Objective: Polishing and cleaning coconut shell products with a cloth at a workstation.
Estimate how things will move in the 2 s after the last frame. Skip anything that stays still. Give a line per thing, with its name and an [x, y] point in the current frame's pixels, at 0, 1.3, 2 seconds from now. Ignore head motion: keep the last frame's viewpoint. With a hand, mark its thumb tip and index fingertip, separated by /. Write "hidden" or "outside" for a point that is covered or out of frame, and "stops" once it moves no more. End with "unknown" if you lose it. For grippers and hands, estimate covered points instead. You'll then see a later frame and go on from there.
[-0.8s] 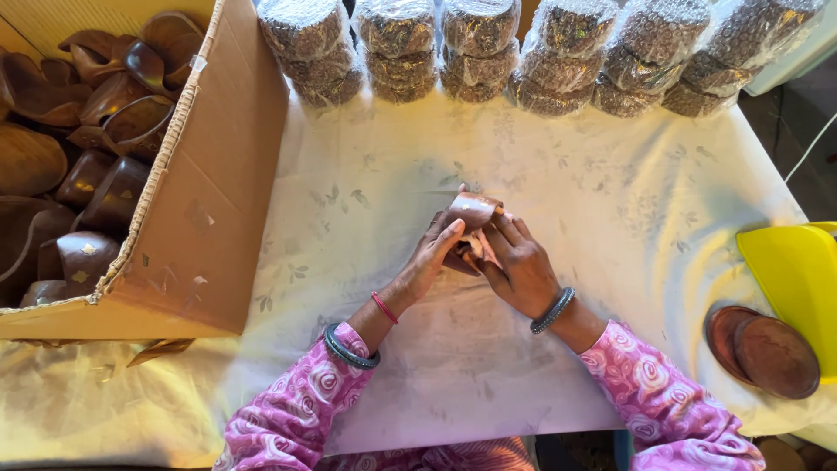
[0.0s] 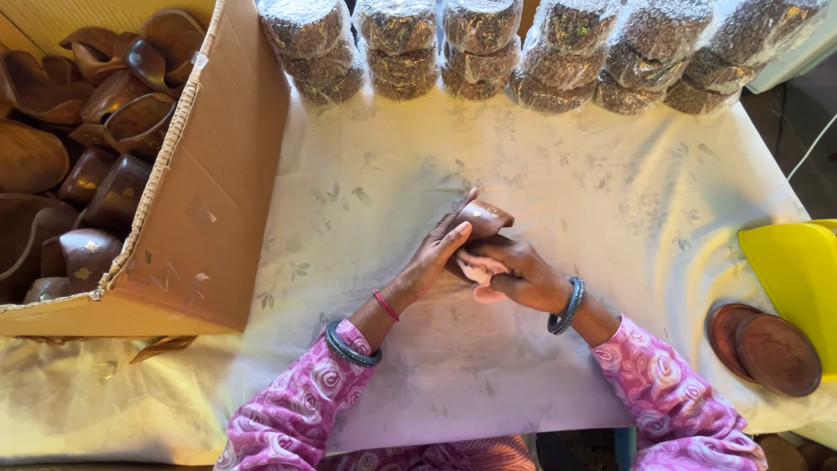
dark brown polished shell bowl: [476, 233] [465, 231] [447, 217]
pink polishing cloth: [483, 272] [521, 217] [521, 224]
left hand: [468, 224]/[487, 208] [447, 212]/[473, 213] [417, 195]/[447, 186]
right hand: [495, 278]/[469, 251] [517, 228]/[525, 209] [512, 252]/[505, 233]

